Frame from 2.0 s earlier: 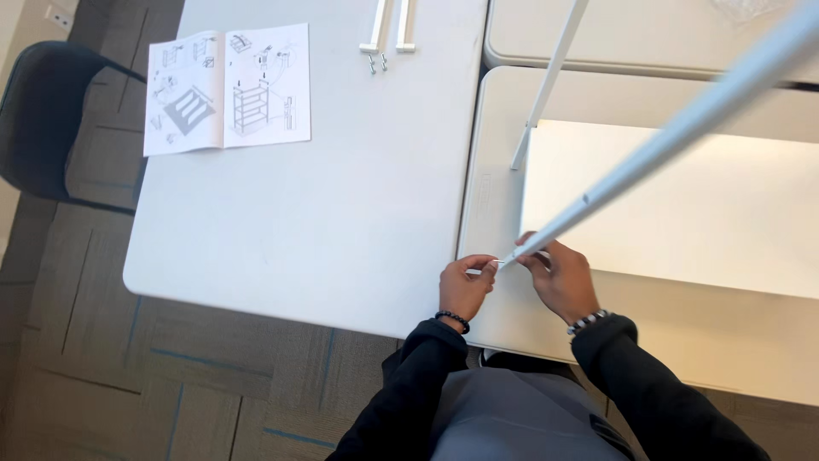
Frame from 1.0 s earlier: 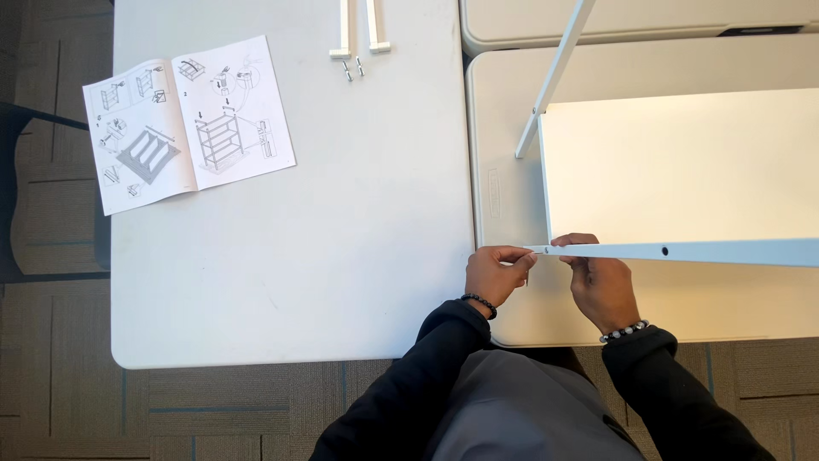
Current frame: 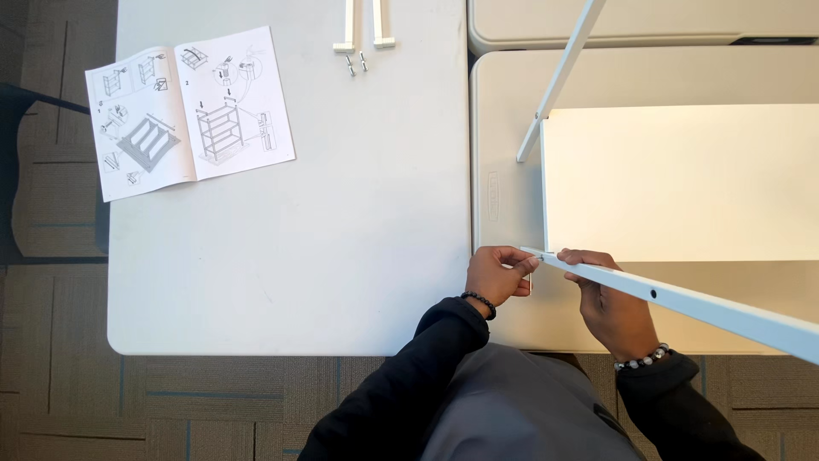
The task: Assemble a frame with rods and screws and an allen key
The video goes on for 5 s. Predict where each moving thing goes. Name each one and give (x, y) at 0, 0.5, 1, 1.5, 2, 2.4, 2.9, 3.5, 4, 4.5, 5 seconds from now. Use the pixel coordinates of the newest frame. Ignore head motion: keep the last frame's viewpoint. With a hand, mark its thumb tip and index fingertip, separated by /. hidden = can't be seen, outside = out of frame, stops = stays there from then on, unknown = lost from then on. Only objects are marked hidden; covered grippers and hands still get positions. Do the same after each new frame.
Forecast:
small L-shaped metal allen key: (526, 280) (523, 275) (519, 267) (527, 238) (528, 239) (531, 249) hidden hidden hidden hidden hidden
left hand: (534, 262)/(534, 259) (532, 259)/(533, 258) (537, 259)/(532, 255) (538, 250)/(521, 224) (536, 257)/(541, 231) (541, 250)/(546, 244) (539, 254)/(548, 264) (539, 251)/(544, 264) (532, 253)/(539, 273) stops

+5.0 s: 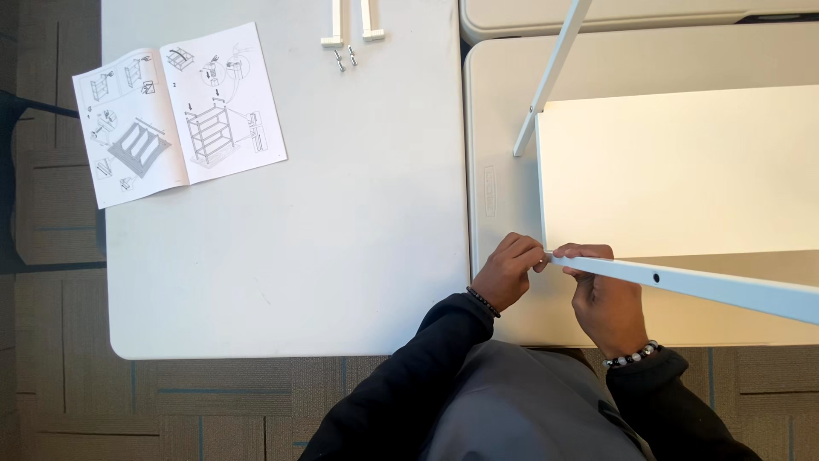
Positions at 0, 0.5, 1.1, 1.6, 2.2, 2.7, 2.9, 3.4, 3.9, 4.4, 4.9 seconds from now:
small L-shaped metal allen key: hidden hidden hidden hidden (536, 254) (481, 243) (478, 233) (488, 156) (493, 140) (523, 106) (529, 108)
left hand: (529, 255)/(537, 271) (529, 249)/(535, 267) (528, 248)/(535, 264) (537, 250)/(544, 261) (538, 255)/(544, 256) (488, 234)/(490, 225) (481, 226)/(483, 224) (498, 148)/(498, 135) (500, 128)/(500, 122) (526, 108)/(525, 105) (532, 110)/(532, 106)
right hand: (569, 262)/(570, 255) (570, 255)/(573, 248) (573, 252)/(570, 244) (570, 257)/(570, 247) (572, 257)/(567, 246) (570, 258)/(565, 243) (621, 259)/(584, 234) (581, 58)/outside (564, 77)/(561, 78) (573, 110)/(571, 96) (569, 113)/(569, 101)

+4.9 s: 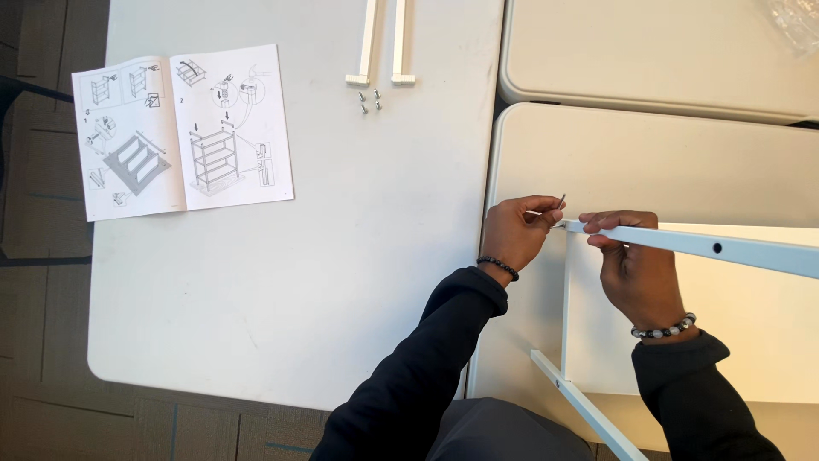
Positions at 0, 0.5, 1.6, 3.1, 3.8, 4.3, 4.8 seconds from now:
small L-shaped metal allen key: (558, 207) (554, 212) (543, 221) (552, 207) (557, 197) (563, 190) (563, 193)
left hand: (561, 212)/(562, 205) (562, 215)/(567, 205) (547, 227)/(546, 219) (560, 223)/(559, 207) (569, 213)/(568, 201) (573, 209)/(570, 199) (573, 211)/(575, 197)
right hand: (602, 234)/(606, 226) (605, 236)/(604, 229) (608, 236)/(609, 229) (602, 231)/(609, 226) (610, 221)/(618, 215) (619, 212)/(625, 206) (620, 211)/(624, 206)

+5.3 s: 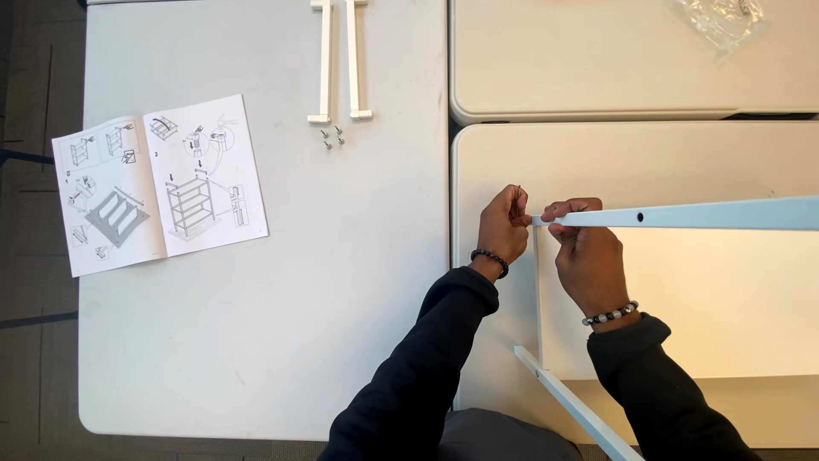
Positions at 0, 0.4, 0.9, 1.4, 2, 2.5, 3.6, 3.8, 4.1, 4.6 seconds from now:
small L-shaped metal allen key: (518, 200) (518, 202) (509, 204) (536, 281) (525, 402) outside (792, 434) (799, 398) (793, 391) (804, 404)
left hand: (527, 217)/(523, 212) (531, 218)/(533, 201) (517, 207)/(515, 197) (547, 284)/(541, 276) (535, 391)/(528, 383) (587, 437)/(577, 423) (768, 422)/(762, 420) (777, 394)/(767, 391) (776, 388)/(763, 385) outside
right hand: (558, 217)/(562, 213) (559, 215)/(560, 210) (558, 215)/(561, 208) (579, 302)/(578, 287) (581, 367)/(572, 350) outside/(600, 442) outside/(813, 444) outside/(800, 420) outside outside

